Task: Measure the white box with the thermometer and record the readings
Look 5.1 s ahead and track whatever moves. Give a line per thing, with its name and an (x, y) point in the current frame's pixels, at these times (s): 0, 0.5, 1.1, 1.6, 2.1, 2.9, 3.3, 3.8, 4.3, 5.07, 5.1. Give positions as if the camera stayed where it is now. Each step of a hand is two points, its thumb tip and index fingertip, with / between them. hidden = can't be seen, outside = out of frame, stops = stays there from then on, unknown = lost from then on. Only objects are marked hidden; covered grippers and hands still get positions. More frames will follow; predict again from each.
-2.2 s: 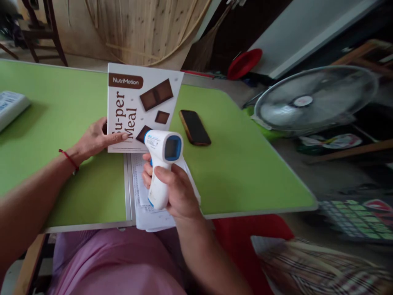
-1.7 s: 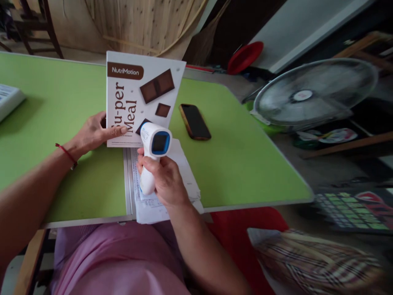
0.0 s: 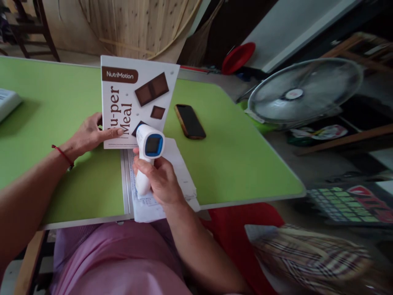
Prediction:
white NutriMotion Su-per Meal box: (137, 103) (138, 105) (127, 94) stops
white and blue infrared thermometer: (147, 157) (184, 130) (169, 131) (172, 140) stops
black pen: hidden (158, 160) (158, 160) (161, 153) (194, 163) (176, 166) stops
left hand: (124, 132)/(122, 124) (125, 136)/(124, 122) (114, 128)/(105, 105) (129, 134)/(117, 126) (146, 197)/(137, 170) (143, 195)/(141, 180) (146, 198)/(142, 174) (144, 196)/(141, 174) stops
right hand: (135, 161)/(137, 165) (174, 130)/(177, 136) (165, 136)/(168, 132) (158, 147)/(151, 137) (170, 152)/(176, 140) (146, 164)/(146, 165) (143, 165)/(145, 165) (144, 166)/(145, 166) (145, 165)/(146, 166) stops

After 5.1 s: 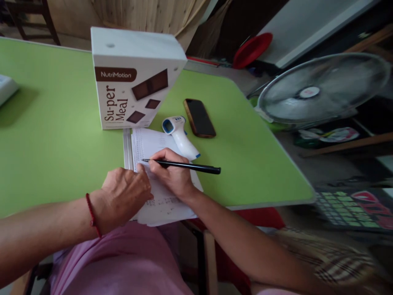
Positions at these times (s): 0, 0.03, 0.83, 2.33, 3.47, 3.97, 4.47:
white NutriMotion Su-per Meal box: (134, 79) (134, 79) (134, 79) (134, 79) (134, 79) (133, 80) (142, 97)
white and blue infrared thermometer: (180, 137) (180, 137) (180, 137) (180, 137) (180, 137) (177, 131) (250, 99)
black pen: (182, 165) (181, 165) (185, 165) (182, 165) (170, 153) stops
left hand: (147, 192)/(141, 170) (147, 192)/(141, 170) (147, 192)/(140, 168) (148, 193)/(139, 167) (118, 91)/(95, 80) (118, 116)/(106, 94) (126, 124)/(122, 114)
right hand: (151, 161)/(151, 163) (151, 161)/(151, 163) (155, 160)/(156, 164) (152, 161)/(152, 163) (168, 134)/(158, 133) (167, 141)/(177, 136) (225, 119)/(206, 110)

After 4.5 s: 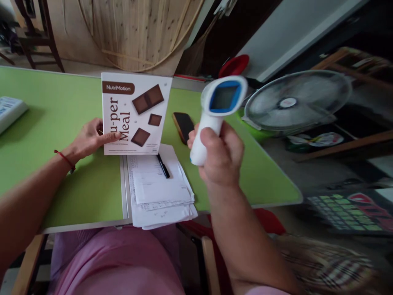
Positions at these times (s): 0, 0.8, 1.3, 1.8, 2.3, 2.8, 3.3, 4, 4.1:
white NutriMotion Su-per Meal box: (135, 114) (136, 113) (136, 113) (135, 113) (136, 113) (136, 115) (130, 108) (122, 97) (122, 97)
white and blue infrared thermometer: (213, 117) (149, 163) (148, 163) (148, 163) (147, 163) (194, 126) (166, 134) (168, 142) (168, 142)
black pen: (162, 165) (162, 165) (162, 165) (162, 165) (162, 165) (162, 165) (162, 165) (158, 153) (159, 152)
right hand: (201, 131)/(188, 124) (149, 166)/(144, 173) (149, 165)/(144, 175) (148, 166)/(142, 172) (146, 166)/(139, 166) (186, 129)/(182, 137) (162, 138)/(167, 135) (157, 151)/(150, 142) (158, 150)/(150, 142)

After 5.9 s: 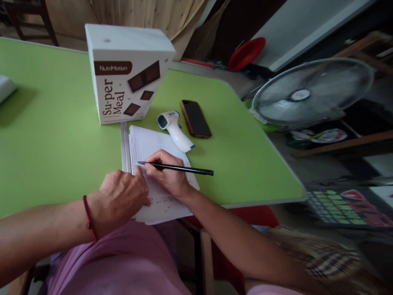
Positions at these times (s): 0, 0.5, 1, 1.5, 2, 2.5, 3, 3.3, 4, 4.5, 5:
black pen: (176, 167) (178, 166) (178, 167) (181, 166) (181, 167) (183, 166) (184, 166) (183, 166) (182, 166) (163, 152) (157, 137)
stack of paper sheets: (159, 184) (159, 184) (159, 184) (159, 184) (159, 184) (159, 184) (159, 184) (159, 184) (159, 184) (159, 184) (159, 175)
left hand: (145, 202)/(141, 173) (145, 203)/(139, 172) (145, 202)/(138, 175) (145, 202)/(137, 172) (145, 202)/(137, 172) (145, 203)/(137, 169) (145, 203)/(135, 171) (146, 202)/(137, 170) (145, 202)/(137, 172) (149, 190)/(131, 177) (112, 111)/(102, 92)
right hand: (147, 164)/(149, 167) (148, 163)/(151, 165) (148, 164)/(150, 166) (149, 162)/(152, 165) (149, 164)/(152, 167) (152, 162)/(154, 165) (153, 162)/(155, 168) (151, 162)/(153, 165) (150, 162)/(153, 165) (159, 138)/(148, 136) (143, 196)/(140, 168)

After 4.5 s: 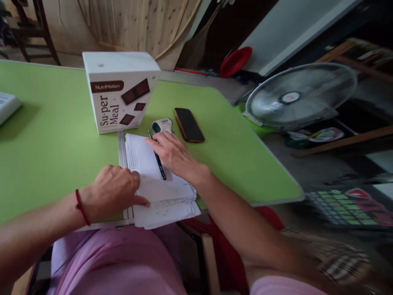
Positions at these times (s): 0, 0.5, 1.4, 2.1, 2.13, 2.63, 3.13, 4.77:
white NutriMotion Su-per Meal box: (119, 92) (118, 92) (123, 99) (120, 93) (121, 91) (128, 105) stops
white and blue infrared thermometer: (166, 129) (166, 129) (166, 129) (181, 105) (185, 103) (145, 158) hidden (189, 113)
black pen: (158, 158) (149, 145) stops
stack of paper sheets: (160, 182) (157, 180) (154, 166) stops
left hand: (147, 195)/(130, 183) (110, 121)/(100, 104) (111, 126)/(108, 114) (108, 118)/(112, 113) (110, 119)/(113, 114) (116, 137)/(120, 126) (117, 141)/(122, 126) (114, 138)/(115, 126)
right hand: (155, 145)/(145, 143) (141, 201)/(138, 174) (141, 178)/(138, 162) (171, 116)/(173, 107) (171, 118)/(172, 110) (139, 157)/(133, 156) unknown

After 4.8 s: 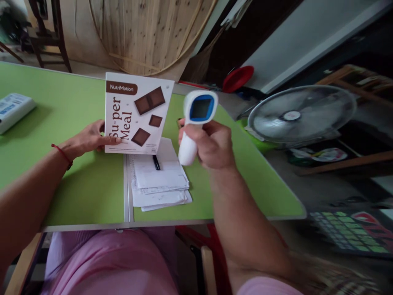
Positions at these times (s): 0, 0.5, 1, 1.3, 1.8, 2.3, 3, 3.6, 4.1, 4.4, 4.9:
white NutriMotion Su-per Meal box: (137, 113) (123, 97) (126, 99) stops
white and blue infrared thermometer: (195, 125) (173, 144) stops
black pen: (156, 161) (156, 161) (154, 147) (163, 146) (171, 156) (169, 161) (168, 161) (169, 161) (169, 161) (170, 160) (172, 158)
left hand: (121, 143)/(122, 132) (114, 130)/(104, 110) (113, 139)/(101, 138) (138, 179)/(135, 159) (143, 191)/(137, 168) stops
right hand: (180, 131)/(179, 138) (163, 144)/(171, 147) (151, 151)/(148, 142) (162, 146)/(153, 136) (156, 148)/(148, 151) (146, 159)/(146, 163) (144, 161)/(146, 164) (145, 160)/(147, 163) (145, 160)/(148, 163) (146, 159)/(148, 163) (148, 158)/(150, 162)

